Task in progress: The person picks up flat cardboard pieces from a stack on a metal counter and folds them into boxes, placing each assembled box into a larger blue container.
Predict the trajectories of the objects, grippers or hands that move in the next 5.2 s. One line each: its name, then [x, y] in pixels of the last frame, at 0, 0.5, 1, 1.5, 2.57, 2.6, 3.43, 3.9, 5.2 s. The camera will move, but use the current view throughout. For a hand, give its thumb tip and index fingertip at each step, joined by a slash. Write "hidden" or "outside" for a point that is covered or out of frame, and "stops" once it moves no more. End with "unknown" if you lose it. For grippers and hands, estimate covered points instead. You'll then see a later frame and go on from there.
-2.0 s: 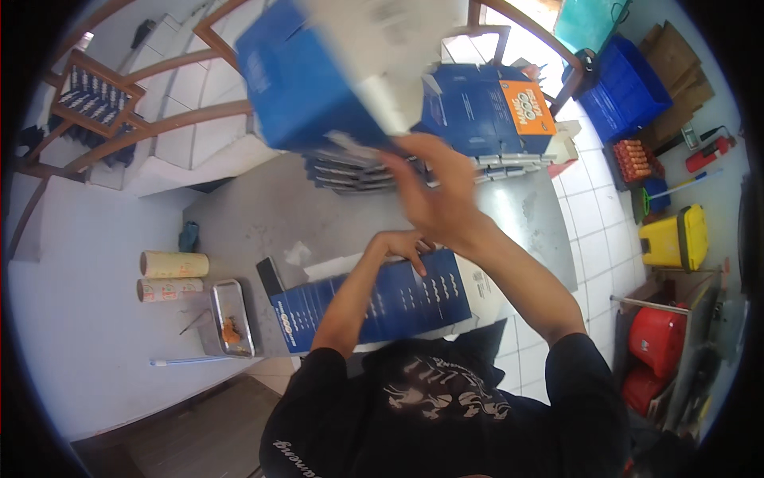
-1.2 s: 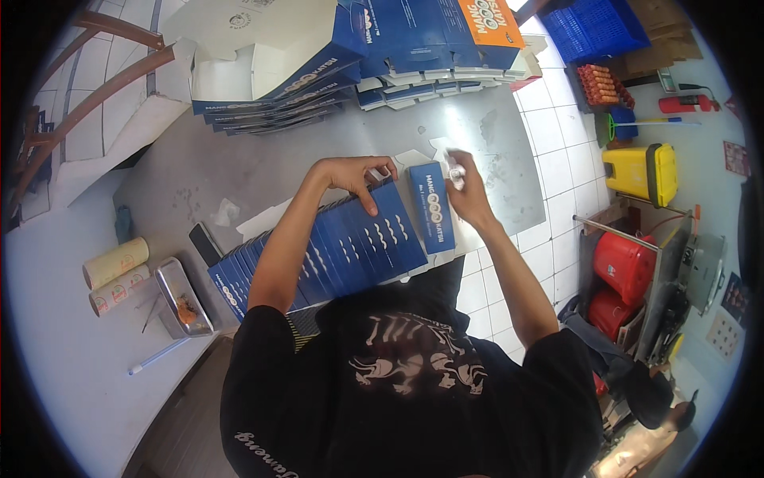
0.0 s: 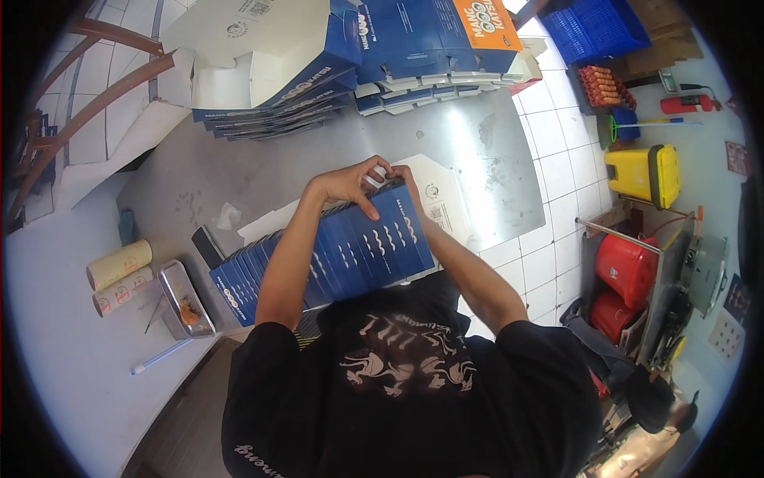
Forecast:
blue and white cardboard box: [269, 57] [289, 25] [457, 193] [436, 219] [437, 227] [441, 231] hidden hidden hidden
blue and white cardboard box: hidden hidden [263, 60] [263, 60] [263, 60] [263, 60] [226, 21] [450, 208] [437, 224]
long row of nested blue boxes: [327, 256] [292, 293] [308, 270] [337, 263] [354, 255] [350, 257] [301, 303] [351, 256] [392, 244]
left hand: [376, 220]/[391, 173] [378, 213]/[390, 172] [373, 223]/[406, 187] [373, 219]/[399, 184] [375, 217]/[389, 174] [377, 217]/[388, 174] [376, 213]/[397, 170] [390, 222]/[407, 185] [380, 220]/[401, 184]
right hand: [378, 194]/[385, 173] [379, 21]/[345, 12] [452, 243]/[440, 234] [438, 180]/[431, 165] [408, 173]/[404, 161] [420, 165]/[414, 151] [269, 146]/[261, 135] [431, 225]/[427, 216] [412, 192]/[405, 182]

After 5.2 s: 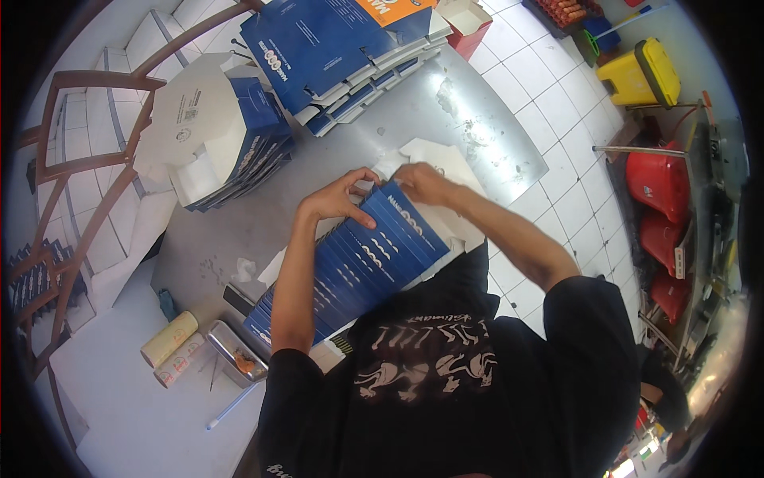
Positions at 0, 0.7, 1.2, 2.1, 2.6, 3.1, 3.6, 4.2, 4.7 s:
blue and white cardboard box: [430, 213] [402, 237] [402, 237] hidden hidden hidden hidden hidden hidden
blue and white cardboard box: [215, 131] [215, 131] [426, 111] [442, 210] [444, 211] [444, 216] [449, 230] [444, 221] [452, 219]
long row of nested blue boxes: [344, 268] [333, 284] [348, 272] [342, 272] [341, 275] [340, 279] stops
left hand: [371, 229]/[382, 186] [377, 226]/[372, 184] [381, 228]/[394, 179] [376, 230]/[391, 180] [377, 229]/[392, 181] [384, 231]/[396, 187] [391, 237]/[407, 190] [386, 220]/[366, 195] [338, 251]/[311, 247]
right hand: [399, 188]/[389, 181] [292, 114]/[259, 128] [461, 188]/[446, 181] [414, 189]/[402, 182] [409, 189]/[399, 184] [403, 199]/[403, 190] [415, 211]/[413, 198] [405, 186]/[402, 171] [438, 277]/[436, 266]

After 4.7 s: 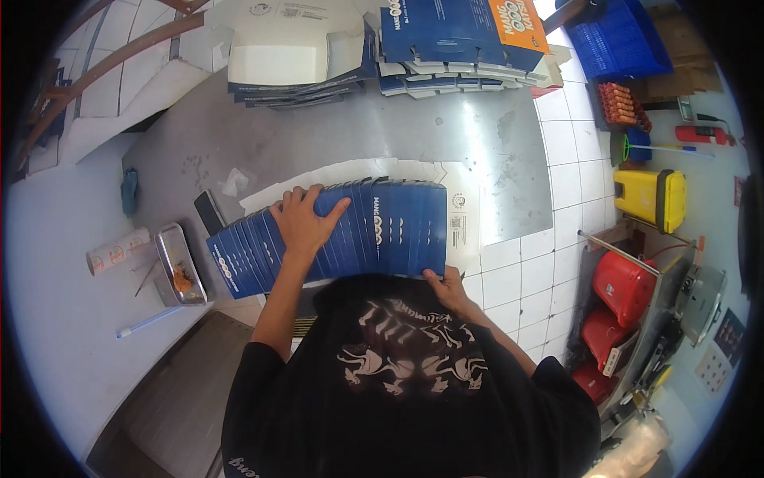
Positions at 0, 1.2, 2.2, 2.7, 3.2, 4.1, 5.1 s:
blue and white cardboard box: [458, 227] [445, 215] [444, 212] [444, 212] hidden hidden hidden
blue and white cardboard box: [289, 50] [289, 50] [289, 50] [255, 12] [483, 203] [446, 220] [436, 224]
left hand: [347, 205]/[319, 189] [390, 200]/[381, 177] [415, 192]/[398, 173] [416, 177]/[397, 155] [413, 210]/[433, 180] [396, 206]/[418, 179] [393, 204]/[414, 178]
right hand: [423, 272]/[422, 262] [432, 182]/[435, 163] [455, 203]/[459, 193] [278, 69]/[278, 63] [460, 225]/[456, 226] [436, 191]/[430, 181] [421, 193]/[417, 184]

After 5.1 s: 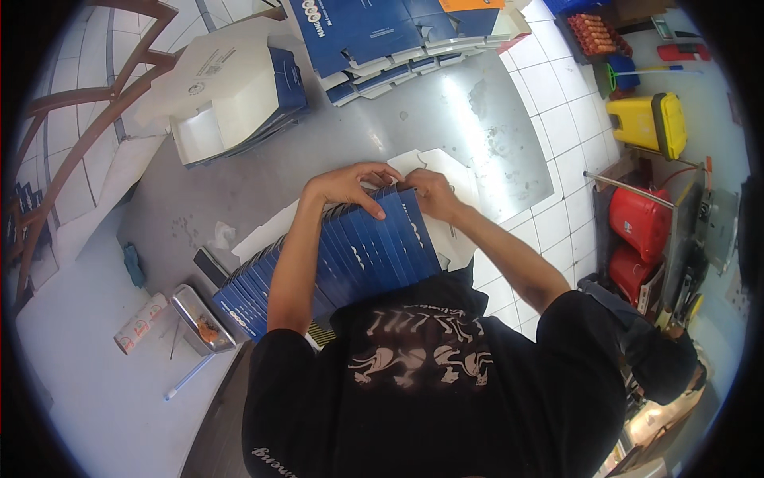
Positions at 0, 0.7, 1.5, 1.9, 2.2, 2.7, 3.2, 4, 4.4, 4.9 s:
blue and white cardboard box: [227, 96] [227, 96] [451, 183] [445, 208] [440, 218] [436, 220] [438, 221] [431, 207] [432, 217] hidden
blue and white cardboard box: hidden hidden [227, 108] [227, 108] [227, 108] [227, 108] [227, 108] [227, 108] [228, 106] [367, 44]
long row of nested blue boxes: [330, 256] [321, 266] [330, 263] [333, 255] [330, 256] [331, 257] [331, 263] [324, 262] [316, 269] [321, 268]
left hand: [379, 220]/[395, 184] [385, 211]/[385, 164] [384, 213]/[406, 179] [381, 211]/[397, 177] [382, 212]/[398, 176] [383, 215]/[398, 179] [384, 217]/[397, 182] [386, 204]/[382, 173] [386, 203]/[363, 174] [385, 202]/[376, 155]
right hand: [407, 195]/[400, 188] [397, 132]/[371, 114] [463, 235]/[453, 228] [471, 236]/[451, 232] [417, 190]/[404, 178] [408, 190]/[402, 182] [400, 187]/[404, 177] [378, 177]/[382, 172] [271, 149]/[250, 144] [357, 180]/[351, 167]

